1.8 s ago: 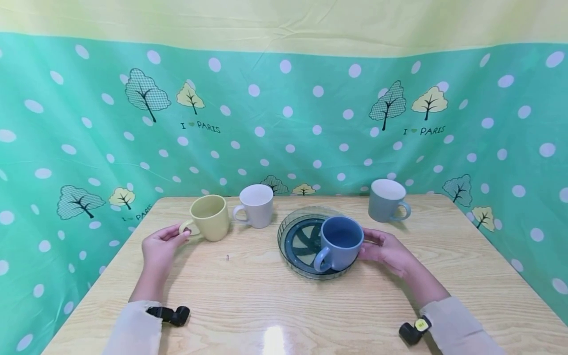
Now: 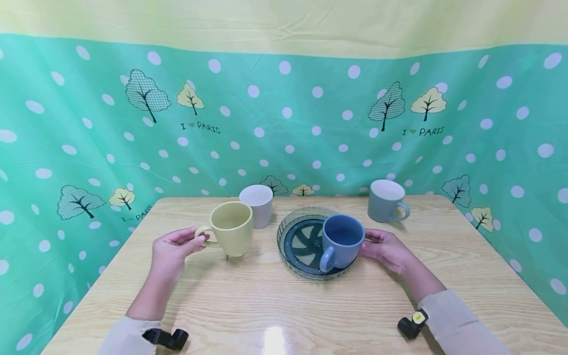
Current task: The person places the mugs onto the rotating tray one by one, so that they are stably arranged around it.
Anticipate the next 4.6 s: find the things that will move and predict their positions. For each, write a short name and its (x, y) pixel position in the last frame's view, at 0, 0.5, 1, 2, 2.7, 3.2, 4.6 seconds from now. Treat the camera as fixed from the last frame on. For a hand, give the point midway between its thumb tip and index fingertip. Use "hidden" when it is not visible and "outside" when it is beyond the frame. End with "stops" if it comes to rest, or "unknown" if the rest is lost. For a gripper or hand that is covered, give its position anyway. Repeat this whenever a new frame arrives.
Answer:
yellow mug: (232, 228) (237, 228) (245, 227) (265, 224) (284, 226) (294, 229) (305, 242)
left hand: (197, 233) (203, 232) (210, 231) (229, 225) (249, 226) (260, 226) (273, 237)

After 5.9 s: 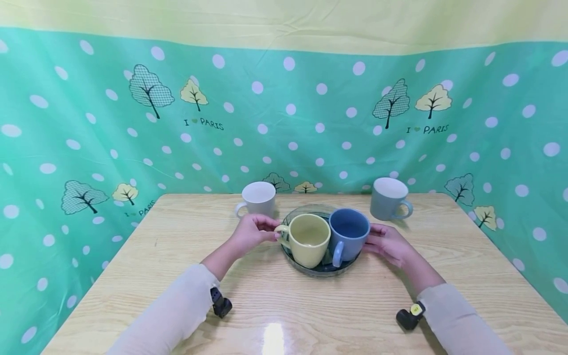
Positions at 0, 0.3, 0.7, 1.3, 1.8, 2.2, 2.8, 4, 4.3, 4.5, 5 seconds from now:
yellow mug: (308, 240) (312, 242) (314, 242) (317, 243) (321, 243) (326, 244) stops
blue mug: (349, 235) (349, 233) (350, 231) (351, 228) (350, 225) (350, 221) stops
left hand: (276, 233) (278, 237) (279, 239) (283, 244) (286, 249) (292, 254) (280, 249) (236, 237) (226, 232) (222, 231) (217, 226)

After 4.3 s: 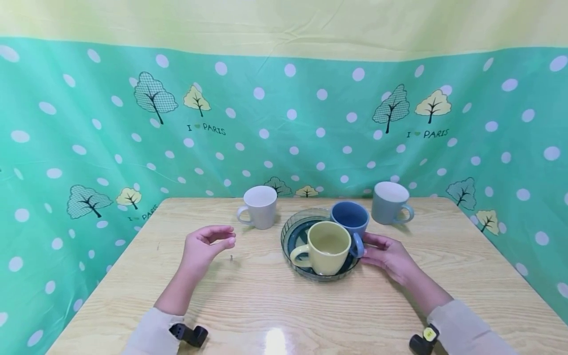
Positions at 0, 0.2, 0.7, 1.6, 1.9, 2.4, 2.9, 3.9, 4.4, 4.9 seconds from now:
left hand: (228, 235) (223, 234) (219, 230) (223, 224) (226, 221) (230, 218) (234, 217) stops

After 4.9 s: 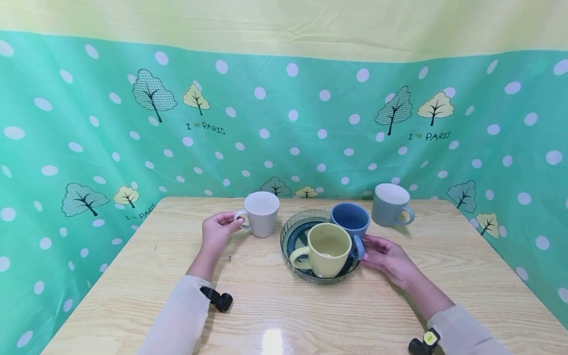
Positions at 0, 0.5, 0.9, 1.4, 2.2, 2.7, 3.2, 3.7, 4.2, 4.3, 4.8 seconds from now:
white mug: (262, 214) (261, 213) (260, 216) (260, 215) (265, 215) (274, 217) (287, 223) (293, 225) (292, 230) stops
left hand: (237, 219) (234, 218) (232, 220) (230, 218) (234, 216) (243, 216) (256, 218) (265, 216) (268, 217) (268, 216) (272, 215)

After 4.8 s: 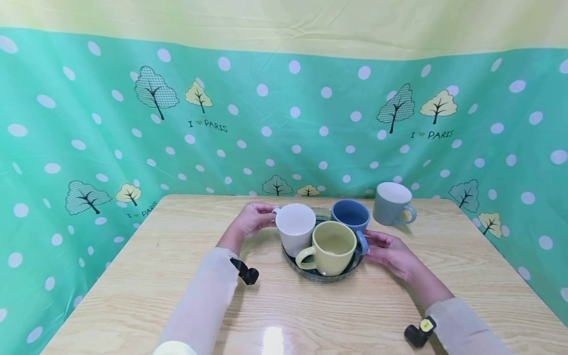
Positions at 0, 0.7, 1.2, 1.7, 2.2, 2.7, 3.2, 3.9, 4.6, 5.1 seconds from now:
left hand: (274, 213) (280, 212) (281, 212) (282, 211) (276, 212) (270, 220) (280, 240) stops
right hand: (362, 242) (362, 241) (362, 242) (362, 244) (363, 247) (363, 248) (363, 248) (390, 236) (413, 225) (416, 218)

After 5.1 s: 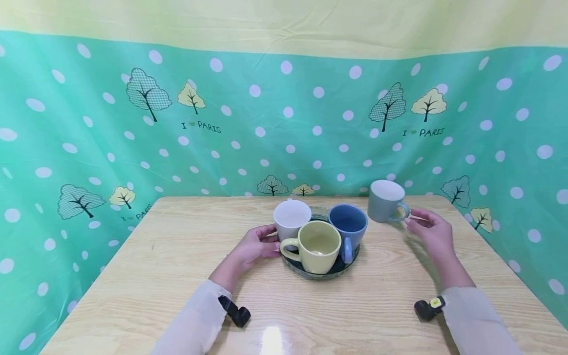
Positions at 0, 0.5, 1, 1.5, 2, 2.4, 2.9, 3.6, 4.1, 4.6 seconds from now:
gray-green mug with white interior: (385, 201) (385, 201) (385, 201) (386, 201) (385, 201) (384, 201) (378, 198) (372, 199) (364, 199) (356, 200)
right hand: (409, 215) (404, 211) (404, 207) (403, 206) (403, 206) (403, 208) (398, 206) (392, 206) (384, 206) (376, 207)

